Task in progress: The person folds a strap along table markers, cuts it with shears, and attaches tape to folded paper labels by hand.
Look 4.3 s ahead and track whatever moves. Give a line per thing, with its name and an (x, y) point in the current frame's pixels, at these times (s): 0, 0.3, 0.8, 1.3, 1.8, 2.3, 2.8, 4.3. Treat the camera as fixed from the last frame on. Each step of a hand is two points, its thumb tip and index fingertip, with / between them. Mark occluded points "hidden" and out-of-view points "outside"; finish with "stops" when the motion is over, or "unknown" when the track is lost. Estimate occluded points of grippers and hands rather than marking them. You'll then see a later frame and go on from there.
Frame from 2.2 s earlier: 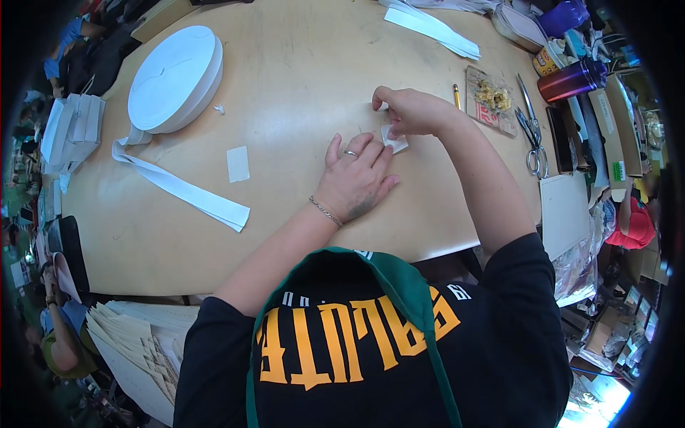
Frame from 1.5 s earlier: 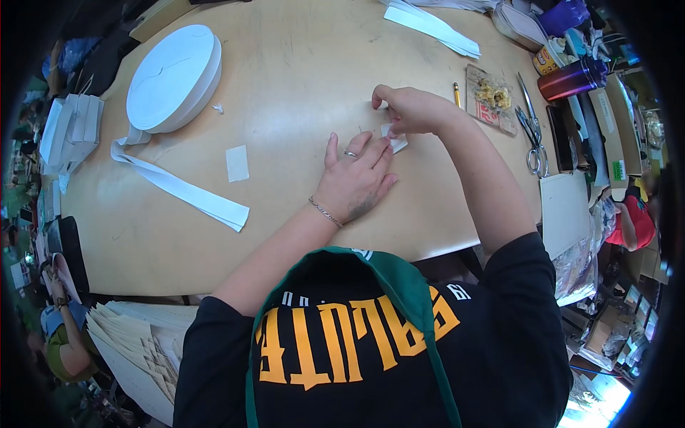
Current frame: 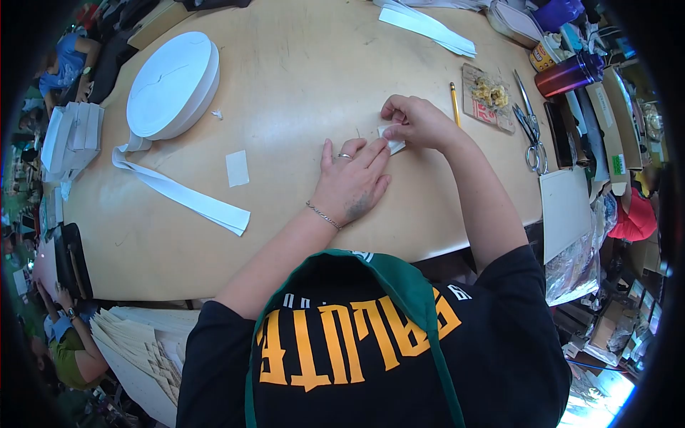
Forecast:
small piece of white tape: (393, 141) (393, 142) (393, 143) (392, 145) (392, 146) (390, 153) (408, 187) (393, 135)
left hand: (383, 179)/(385, 149) (384, 179)/(385, 150) (383, 179)/(384, 150) (378, 167)/(377, 146) (372, 147)/(375, 133) (368, 146)/(377, 131) (377, 149)/(378, 133) (381, 151)/(374, 137)
right hand: (388, 132)/(388, 116) (390, 135)/(391, 124) (395, 138)/(392, 132) (393, 140)/(387, 133) (395, 142)/(392, 138) (402, 158)/(393, 148) (420, 189)/(422, 183) (393, 139)/(390, 117)

